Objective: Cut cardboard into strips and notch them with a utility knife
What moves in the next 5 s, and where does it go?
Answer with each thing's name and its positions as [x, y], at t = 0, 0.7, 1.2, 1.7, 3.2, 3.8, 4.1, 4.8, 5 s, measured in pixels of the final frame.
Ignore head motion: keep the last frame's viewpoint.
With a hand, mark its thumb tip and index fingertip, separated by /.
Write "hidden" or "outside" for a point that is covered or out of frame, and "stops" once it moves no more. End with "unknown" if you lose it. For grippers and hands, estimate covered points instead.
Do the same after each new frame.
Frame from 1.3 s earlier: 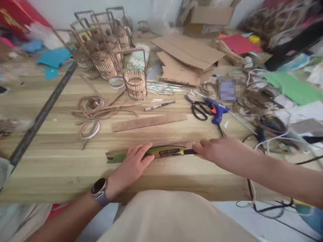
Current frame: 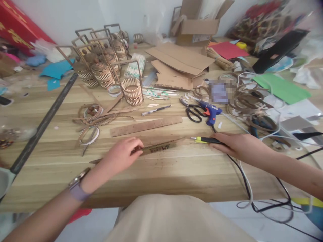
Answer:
black and yellow utility knife: [211, 141] [172, 145] [173, 144] [172, 143] [178, 147] [185, 149] [178, 148] [202, 148] [199, 149]
wide cardboard piece with green print: [144, 150] [155, 149] [163, 148] [157, 149] [157, 150] [152, 151] stops
left hand: [140, 150]/[142, 151] [155, 158]/[158, 163] [140, 150]/[142, 144] [139, 153]/[146, 148] [139, 152]/[146, 148] [130, 154]/[138, 150] [145, 156]/[150, 151] stops
right hand: [210, 142]/[211, 142] [173, 151]/[169, 144] [176, 146]/[170, 144] [173, 146]/[171, 144] [184, 148]/[186, 149] [198, 147]/[195, 150] [189, 147]/[186, 149] [207, 149]/[210, 150] [208, 147]/[207, 150]

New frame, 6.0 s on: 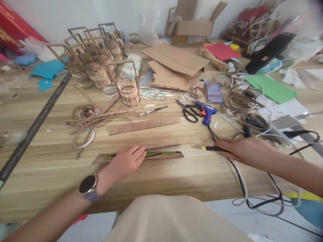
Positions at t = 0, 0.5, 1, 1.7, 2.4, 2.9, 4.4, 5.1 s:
black and yellow utility knife: [216, 149] [186, 136] [190, 137] stops
wide cardboard piece with green print: [146, 156] [131, 150] stops
narrow green and brown cardboard strip: [154, 147] [143, 141] [176, 117] [151, 119] [149, 121] [148, 121] [151, 121] [154, 122]
left hand: [138, 156]/[145, 152] [138, 146]/[142, 145] [140, 146]/[148, 140] [162, 145]/[158, 148] [163, 145]/[159, 148] [163, 147]/[157, 150] [156, 151]/[161, 155] [154, 148]/[157, 152]
right hand: [215, 147]/[214, 147] [187, 130]/[182, 126] [175, 135]/[172, 143] [166, 142]/[163, 142] [163, 152]/[161, 153] [164, 153]/[160, 153] [163, 147]/[160, 151] [167, 144]/[164, 141]

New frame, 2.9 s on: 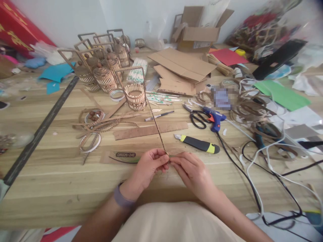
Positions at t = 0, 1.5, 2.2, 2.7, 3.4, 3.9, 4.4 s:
black and yellow utility knife: [198, 144] [198, 144] [198, 144] [190, 146] [183, 169] stops
narrow green and brown cardboard strip: [156, 128] [159, 127] [162, 128] [158, 133] [169, 132] stops
left hand: [173, 157]/[165, 158] [164, 159]/[170, 163] [164, 156]/[166, 161] [152, 147]/[158, 156] [155, 150]/[161, 159] stops
right hand: [174, 162]/[169, 162] [172, 156]/[170, 160] [176, 152]/[174, 149] [185, 147]/[182, 139] [174, 170]/[162, 150] [173, 168]/[160, 151] [173, 168]/[159, 151]

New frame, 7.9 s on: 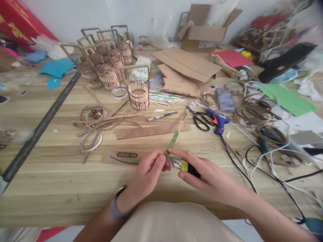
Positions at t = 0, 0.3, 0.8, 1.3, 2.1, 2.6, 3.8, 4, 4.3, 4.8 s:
black and yellow utility knife: [193, 170] [191, 168] [190, 167] [192, 168] [193, 169] [205, 167] stops
narrow green and brown cardboard strip: [176, 134] [175, 133] [176, 133] [177, 135] [178, 135] [178, 134] [175, 136] [185, 145] [170, 151] [203, 124]
left hand: [165, 153]/[166, 167] [164, 152]/[164, 166] [163, 152]/[163, 167] [165, 156]/[168, 166] [167, 158]/[166, 169] [175, 165]/[178, 172] [178, 168]/[182, 175] [169, 168]/[176, 177] [138, 146]/[141, 164] [187, 171]/[187, 168]
right hand: [180, 172]/[167, 152] [178, 170]/[165, 151] [177, 169]/[163, 151] [177, 171]/[166, 158] [185, 168]/[179, 152] [183, 167]/[179, 165] [188, 165]/[187, 169] [183, 165]/[186, 151] [197, 152]/[190, 147] [202, 138]/[193, 141]

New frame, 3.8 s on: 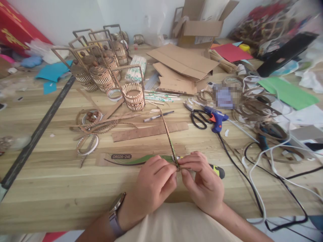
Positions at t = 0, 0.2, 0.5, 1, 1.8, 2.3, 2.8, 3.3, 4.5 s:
narrow green and brown cardboard strip: [169, 137] [180, 147] [164, 153] [198, 124] [164, 135] [165, 134] [167, 134] [167, 135] [186, 138]
left hand: [173, 170]/[177, 178] [163, 171]/[170, 180] [128, 151]/[132, 169] [183, 173]/[183, 169] [185, 166]/[179, 167] [189, 165]/[181, 165] [192, 164]/[183, 165] [195, 165]/[184, 166] [188, 173]/[192, 173]
right hand: [184, 167]/[181, 171] [179, 167]/[180, 152] [193, 153]/[186, 148] [196, 138]/[188, 142] [186, 168]/[182, 170] [187, 172]/[184, 174] [190, 173]/[186, 175] [190, 172]/[188, 179] [192, 171]/[194, 180]

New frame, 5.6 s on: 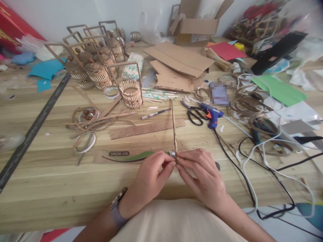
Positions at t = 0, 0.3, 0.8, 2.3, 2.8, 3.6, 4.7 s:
left hand: [172, 161]/[174, 168] [173, 164]/[178, 167] [172, 164]/[174, 166] [177, 155]/[179, 161] [177, 158]/[180, 166] [172, 151]/[172, 157] [164, 154]/[170, 158]
right hand: [180, 164]/[176, 164] [183, 161]/[180, 165] [185, 159]/[183, 164] [175, 159]/[175, 159] [181, 155]/[178, 157] [184, 163]/[185, 152] [180, 163]/[171, 147]

